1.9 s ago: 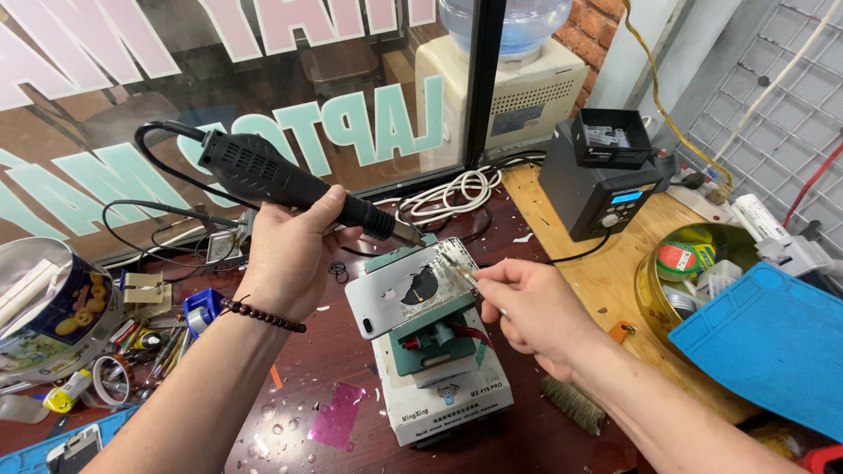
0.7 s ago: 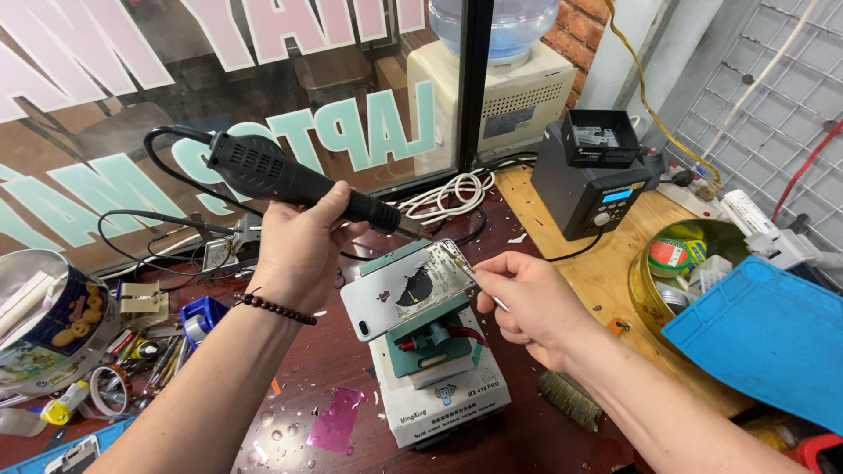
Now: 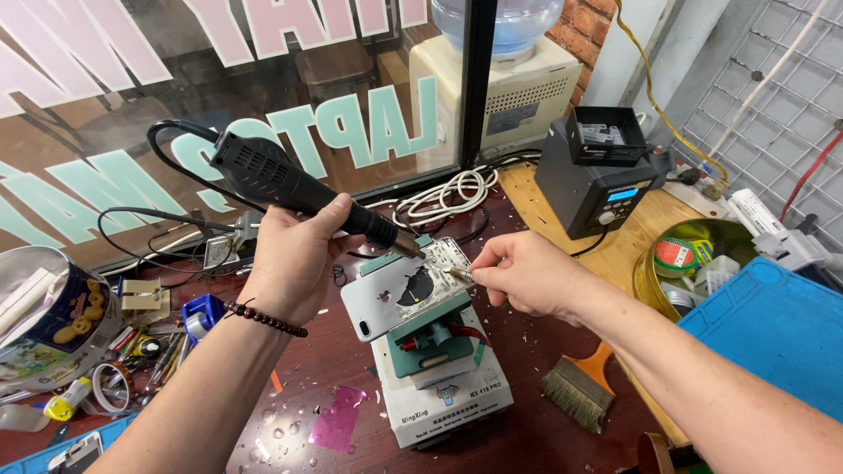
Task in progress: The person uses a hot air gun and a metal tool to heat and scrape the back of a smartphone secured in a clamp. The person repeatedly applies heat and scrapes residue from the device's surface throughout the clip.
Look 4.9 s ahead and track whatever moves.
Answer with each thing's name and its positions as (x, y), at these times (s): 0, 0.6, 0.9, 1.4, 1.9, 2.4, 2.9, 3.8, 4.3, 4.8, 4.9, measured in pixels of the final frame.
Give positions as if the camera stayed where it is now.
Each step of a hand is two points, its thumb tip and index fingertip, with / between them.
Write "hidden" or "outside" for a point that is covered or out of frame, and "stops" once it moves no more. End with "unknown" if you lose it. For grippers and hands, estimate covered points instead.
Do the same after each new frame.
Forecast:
thin metal scraping tool: (466, 276) (481, 278) (463, 280) (462, 274) (465, 270) (474, 271) (455, 279) (461, 277) (450, 270) (459, 273) (456, 275)
right hand: (472, 277)/(469, 280) (484, 272)/(484, 279) (472, 288)/(469, 292) (471, 275)/(471, 277) (472, 271)/(473, 272) (483, 281)/(480, 279) (462, 286)/(458, 286) (467, 288)/(465, 285) (456, 282)/(455, 280) (469, 284)/(470, 286) (460, 285)/(464, 290)

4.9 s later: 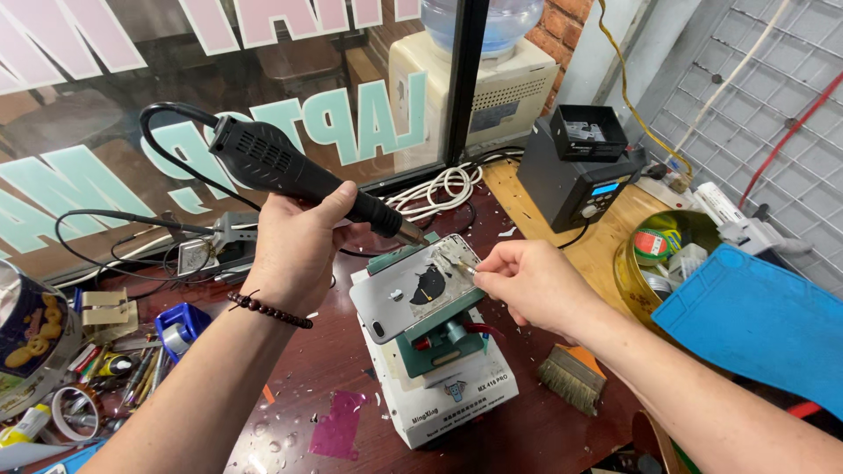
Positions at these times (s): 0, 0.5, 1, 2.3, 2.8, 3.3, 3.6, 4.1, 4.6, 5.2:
black hot air gun: (308, 180) (310, 174) (321, 180) (309, 192) (315, 185) (304, 192) (313, 186) (274, 175) (300, 185) (291, 181)
thin metal scraping tool: (470, 270) (465, 264) (468, 260) (458, 272) (457, 269) (470, 272) (466, 269) (468, 268) (463, 263) (475, 247)
left hand: (349, 184)/(348, 191) (352, 179)/(355, 190) (362, 187)/(349, 185) (350, 196)/(338, 196) (360, 193)/(347, 196) (347, 198)/(332, 197) (358, 193)/(343, 193) (311, 176)/(301, 171) (340, 190)/(329, 191) (329, 185)/(320, 187)
right hand: (476, 280)/(479, 284) (474, 274)/(480, 279) (476, 268)/(477, 273) (463, 277)/(474, 287) (467, 275)/(470, 280) (481, 281)/(481, 277) (474, 275)/(470, 269) (480, 274)/(475, 277) (485, 267)/(479, 267) (480, 251)/(474, 255)

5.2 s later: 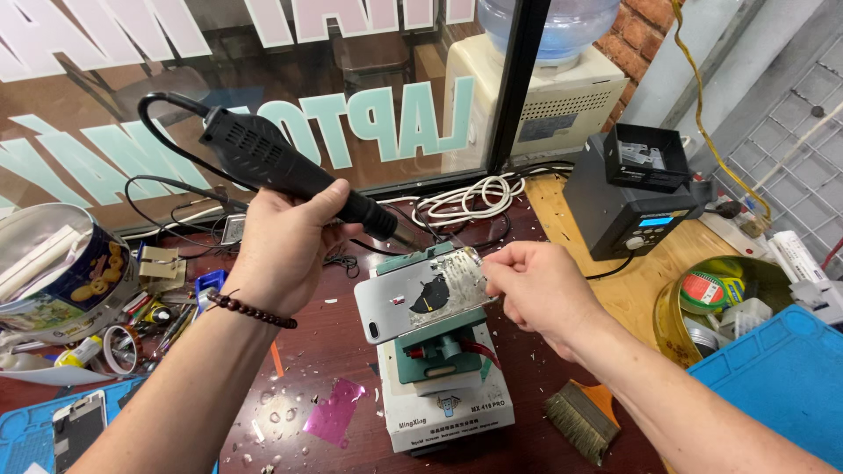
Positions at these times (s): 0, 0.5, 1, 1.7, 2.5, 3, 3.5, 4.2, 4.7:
black hot air gun: (303, 176) (240, 194) (244, 194) (244, 199) (262, 188) (310, 182) (353, 166) (329, 176) (327, 172)
thin metal scraping tool: (482, 265) (476, 271) (473, 285) (478, 275) (497, 275) (490, 278) (483, 273) (463, 275) (460, 277)
left hand: (338, 184)/(331, 185) (279, 198)/(276, 195) (282, 195)/(279, 193) (280, 201)/(280, 200) (299, 191)/(295, 187) (344, 186)/(340, 187) (388, 177)/(379, 177) (365, 184)/(358, 184) (363, 181)/(358, 182)
right hand: (485, 270)/(480, 273) (489, 284)/(488, 290) (488, 294)/(487, 302) (487, 281)/(490, 281) (509, 282)/(512, 284) (501, 287)/(504, 288) (495, 280)/(495, 284) (475, 285)/(477, 288) (474, 289)/(476, 294)

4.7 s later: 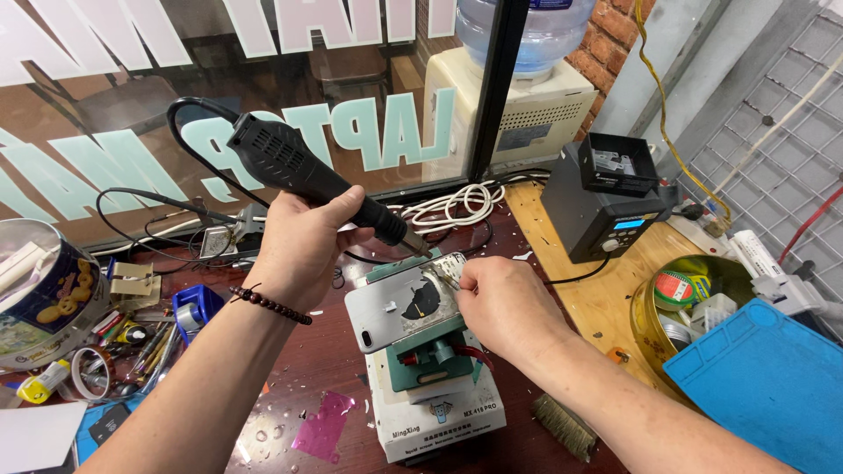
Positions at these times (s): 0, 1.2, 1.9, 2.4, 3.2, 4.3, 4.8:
black hot air gun: (319, 182) (360, 199) (375, 206) (376, 201) (367, 203) (350, 187) (349, 181)
thin metal scraping tool: (452, 282) (503, 322) (496, 318) (497, 316) (490, 307) (483, 288) (476, 277)
left hand: (355, 189)/(350, 191) (389, 210)/(389, 212) (404, 217)/(404, 216) (405, 214)/(403, 215) (398, 214)/(398, 214) (383, 196)/(380, 198) (380, 190)/(377, 189)
right hand: (465, 293)/(468, 299) (511, 342)/(513, 323) (504, 335)/(505, 328) (505, 334)/(505, 329) (497, 317)/(498, 309) (492, 301)/(490, 299) (483, 283)/(481, 280)

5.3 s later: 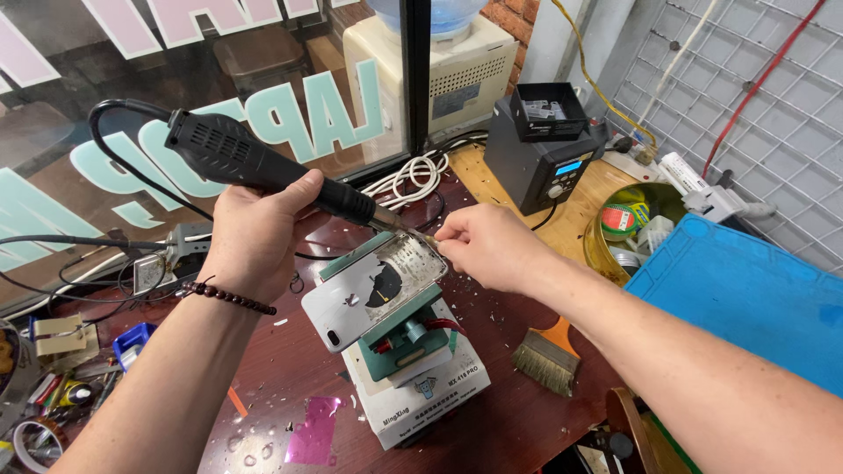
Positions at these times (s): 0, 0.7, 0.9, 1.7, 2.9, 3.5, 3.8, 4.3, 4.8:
black hot air gun: (274, 171) (281, 194) (285, 187) (273, 198) (276, 191) (264, 210) (268, 211) (249, 199) (253, 205)
thin metal scraping tool: (431, 242) (457, 289) (443, 269) (447, 275) (426, 254) (443, 285) (449, 297) (445, 296) (428, 286)
left hand: (310, 175)/(308, 174) (314, 201)/(318, 201) (324, 194)/(328, 194) (312, 202)/(309, 202) (314, 193)/(308, 191) (300, 213)/(303, 214) (305, 217)/(307, 219) (290, 206)/(292, 208) (291, 211)/(295, 212)
right hand: (446, 247)/(446, 249) (465, 300)/(470, 302) (451, 281)/(453, 278) (461, 281)/(462, 279) (438, 261)/(438, 266) (452, 291)/(456, 292) (470, 306)/(472, 309) (461, 307)/(464, 305) (441, 296)/(442, 294)

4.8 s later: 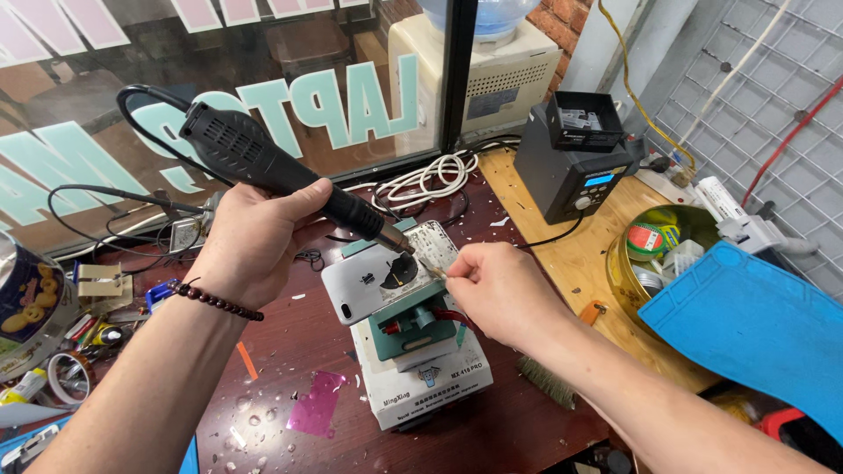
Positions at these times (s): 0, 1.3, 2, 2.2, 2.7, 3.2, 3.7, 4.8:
black hot air gun: (287, 175) (280, 164) (285, 156) (294, 157) (296, 155) (296, 156) (294, 156) (294, 166)
thin metal scraping tool: (441, 274) (434, 261) (435, 255) (430, 251) (446, 252) (446, 254) (439, 249) (455, 282)
left hand: (321, 185)/(324, 187) (310, 167)/(306, 165) (318, 163)/(315, 161) (324, 164)/(326, 166) (327, 165)/(322, 163) (327, 162)/(326, 163) (328, 161)/(325, 161) (326, 172)/(329, 174)
right hand: (453, 285)/(454, 284) (443, 267)/(441, 273) (447, 264)/(448, 265) (440, 261)/(443, 264) (461, 265)/(460, 271) (454, 259)/(455, 261) (448, 256)/(451, 257) (466, 292)/(470, 293)

